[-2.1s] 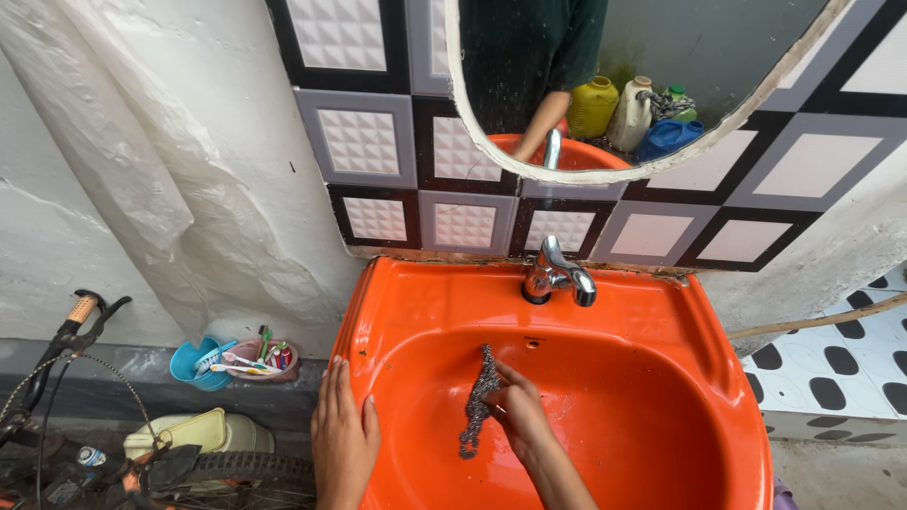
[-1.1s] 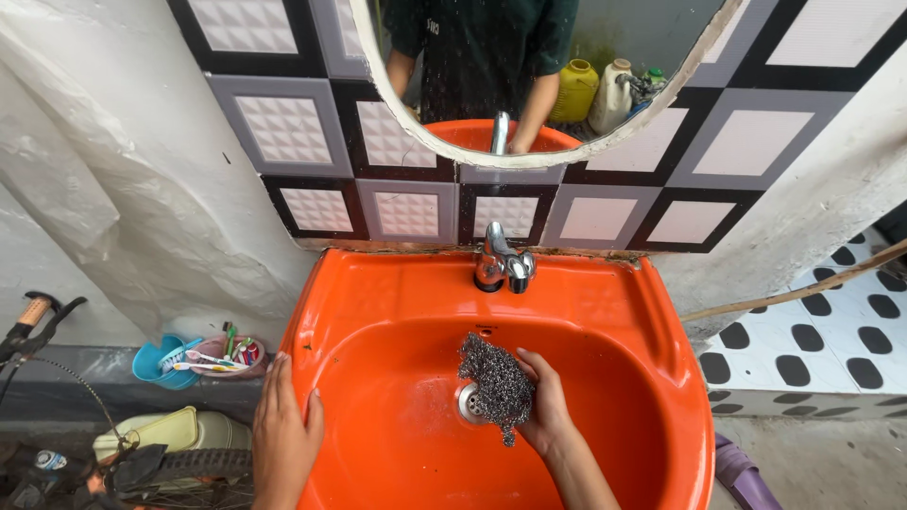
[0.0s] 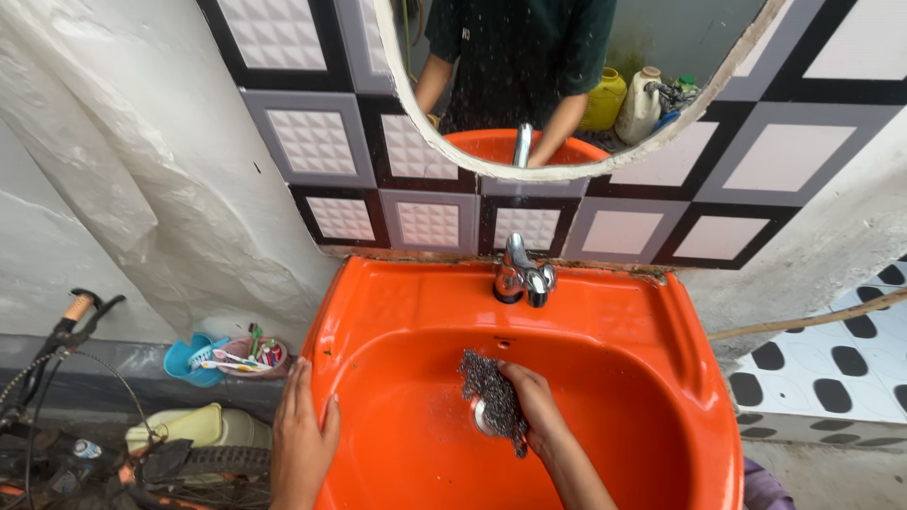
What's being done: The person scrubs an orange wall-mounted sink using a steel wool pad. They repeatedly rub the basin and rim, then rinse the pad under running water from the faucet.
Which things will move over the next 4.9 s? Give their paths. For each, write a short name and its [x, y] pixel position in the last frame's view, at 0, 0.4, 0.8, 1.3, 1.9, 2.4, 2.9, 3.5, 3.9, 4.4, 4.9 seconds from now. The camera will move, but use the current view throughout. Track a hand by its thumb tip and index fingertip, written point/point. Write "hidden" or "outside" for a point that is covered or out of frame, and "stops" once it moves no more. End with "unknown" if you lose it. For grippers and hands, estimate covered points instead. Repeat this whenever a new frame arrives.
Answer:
steel wool pad: [493, 397] [496, 390] [507, 384] [510, 386] [586, 337] [525, 329] [573, 338] [551, 350] [598, 352] [602, 363] [597, 398]
right hand: [505, 362]/[487, 370] [506, 362]/[494, 369] [518, 356]/[504, 356] [522, 361]/[507, 362] [567, 348]/[589, 325] [511, 368]/[523, 324] [563, 369]/[560, 326] [554, 375]/[541, 346] [602, 375]/[595, 358] [614, 392]/[607, 381] [598, 415]/[586, 388]

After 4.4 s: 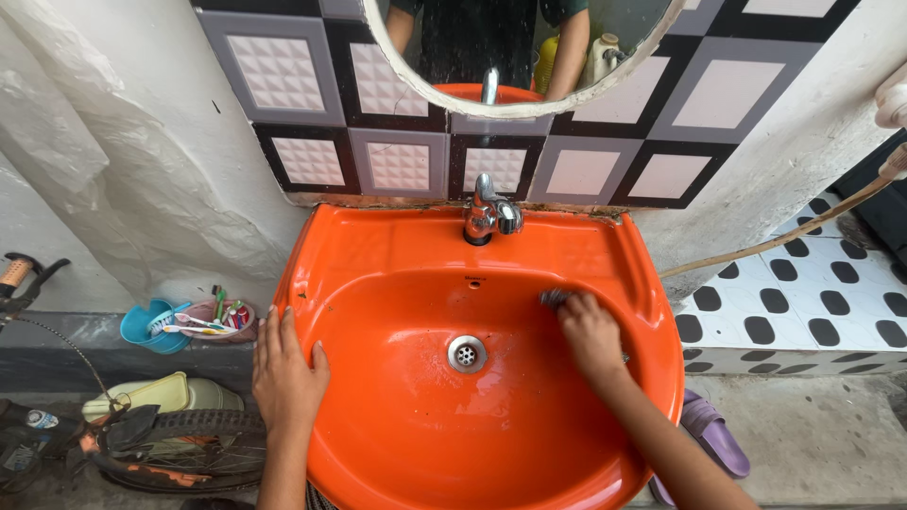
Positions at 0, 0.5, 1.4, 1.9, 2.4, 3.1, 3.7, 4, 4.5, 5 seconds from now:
steel wool pad: [563, 303] [558, 335] [512, 304] [532, 313] [556, 311] [475, 299] [459, 308] [451, 291] [471, 305] [407, 295]
left hand: [314, 345]/[285, 311] [315, 347]/[286, 313] [316, 346]/[286, 314] [318, 349]/[289, 318] [316, 346]/[288, 316] [300, 349]/[299, 345] [313, 348]/[302, 333] [314, 350]/[300, 331] [315, 347]/[294, 326] [312, 344]/[282, 323]
right hand: [574, 328]/[568, 319] [560, 350]/[549, 327] [501, 326]/[482, 307] [513, 346]/[510, 339] [544, 337]/[527, 316] [468, 328]/[446, 305] [456, 340]/[443, 324] [440, 316]/[416, 292] [462, 333]/[442, 312] [408, 332]/[397, 320]

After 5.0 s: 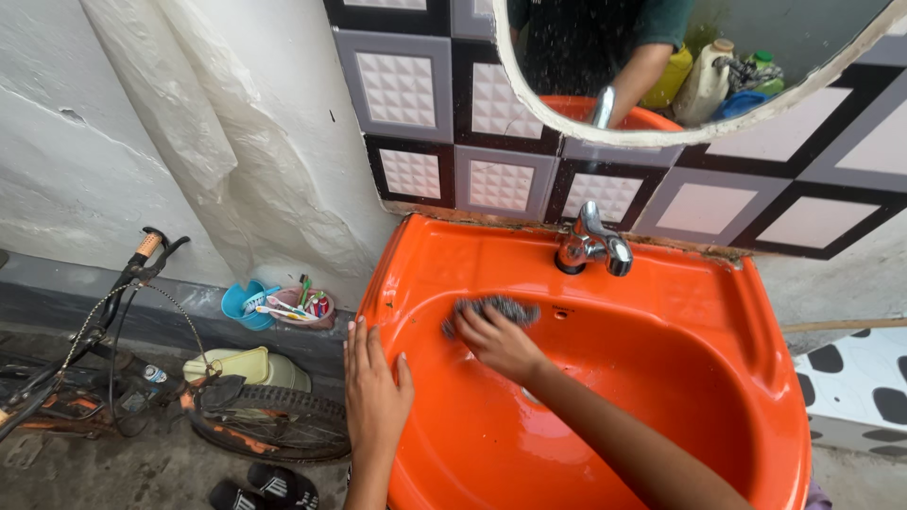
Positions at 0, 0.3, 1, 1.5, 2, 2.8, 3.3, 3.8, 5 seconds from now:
steel wool pad: [492, 312] [549, 328] [558, 344] [512, 344] [445, 363] [449, 376] [473, 385] [502, 337] [520, 332]
left hand: [399, 355]/[372, 329] [399, 352]/[370, 324] [407, 361]/[371, 324] [411, 361]/[376, 321] [413, 360]/[379, 320] [416, 362]/[384, 319] [417, 365]/[384, 320] [413, 360]/[382, 319] [411, 360]/[376, 316]
right hand: [489, 351]/[479, 336] [542, 371]/[535, 353] [541, 373]/[532, 355] [493, 372]/[476, 343] [461, 382]/[444, 351] [465, 393]/[445, 363] [465, 407]/[441, 377] [481, 362]/[462, 334] [521, 368]/[510, 345]

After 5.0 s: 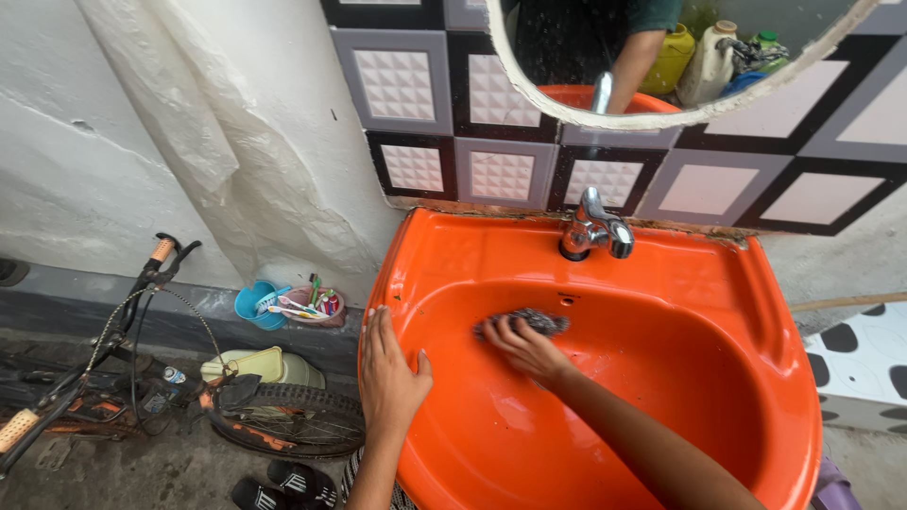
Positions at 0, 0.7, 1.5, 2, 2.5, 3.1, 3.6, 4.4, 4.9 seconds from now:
steel wool pad: [526, 322] [507, 298] [511, 315] [641, 349] [537, 335] [602, 344] [604, 341] [618, 336] [621, 334]
left hand: [418, 351]/[382, 308] [420, 351]/[381, 306] [423, 350]/[383, 305] [425, 349]/[386, 304] [430, 349]/[394, 304] [433, 350]/[399, 302] stops
right hand: [527, 357]/[516, 335] [500, 334]/[485, 312] [502, 344]/[487, 331] [621, 379]/[617, 368] [515, 358]/[515, 348] [592, 364]/[581, 362] [580, 354]/[576, 344] [594, 357]/[584, 337] [602, 359]/[580, 319]

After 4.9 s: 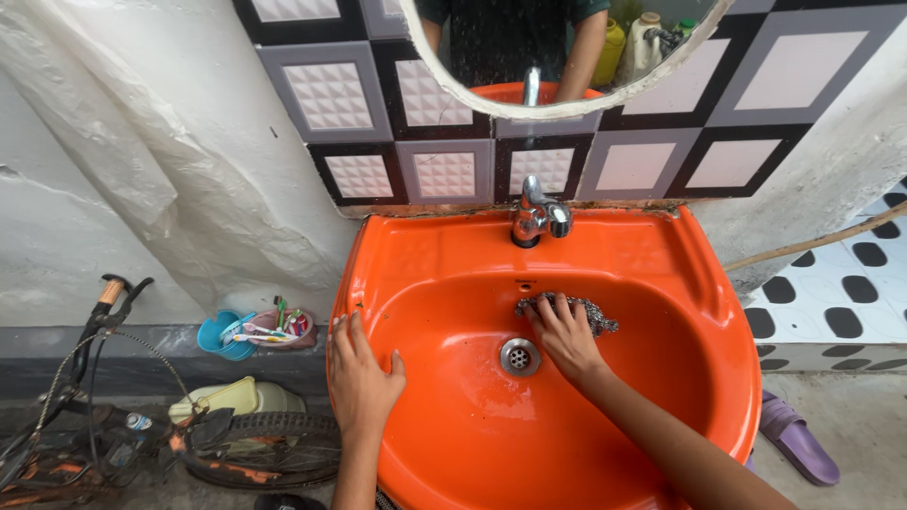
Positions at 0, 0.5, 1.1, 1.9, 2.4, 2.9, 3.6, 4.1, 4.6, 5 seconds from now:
steel wool pad: [570, 312] [566, 313] [605, 340] [569, 352] [606, 343] [620, 341] [594, 342] [616, 393] [611, 359] [579, 362]
right hand: [556, 337]/[531, 303] [551, 339]/[527, 306] [579, 355]/[572, 343] [545, 359]/[544, 352] [584, 346]/[583, 337] [585, 359]/[585, 350] [567, 352]/[564, 342] [591, 397]/[588, 391] [582, 367]/[583, 360] [553, 375]/[543, 366]

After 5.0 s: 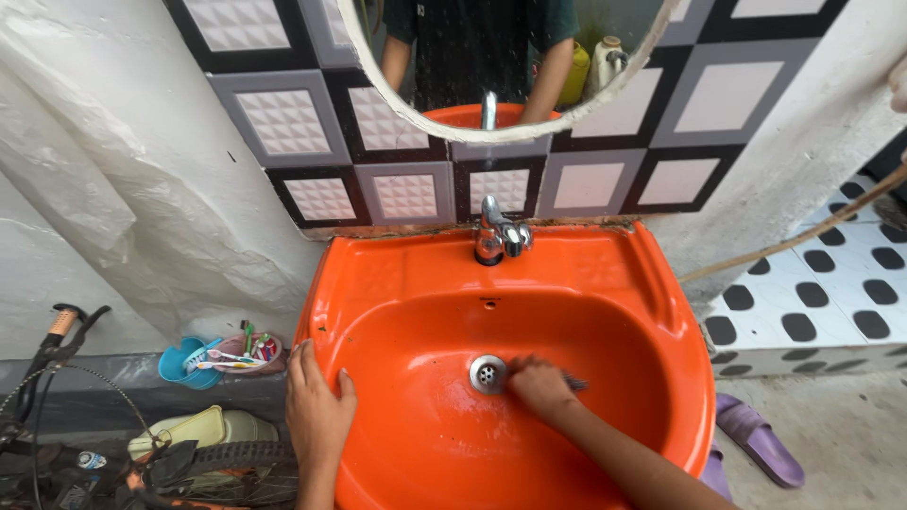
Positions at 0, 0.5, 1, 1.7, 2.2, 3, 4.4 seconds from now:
steel wool pad: [550, 375] [562, 375] [559, 380] [551, 375] [550, 363] [457, 389] [411, 379]
right hand: [525, 390]/[516, 381] [531, 380]/[528, 376] [516, 401]/[510, 396] [520, 381]/[505, 365] [529, 379]/[514, 355] [477, 405]/[467, 392] [423, 406]/[418, 375]

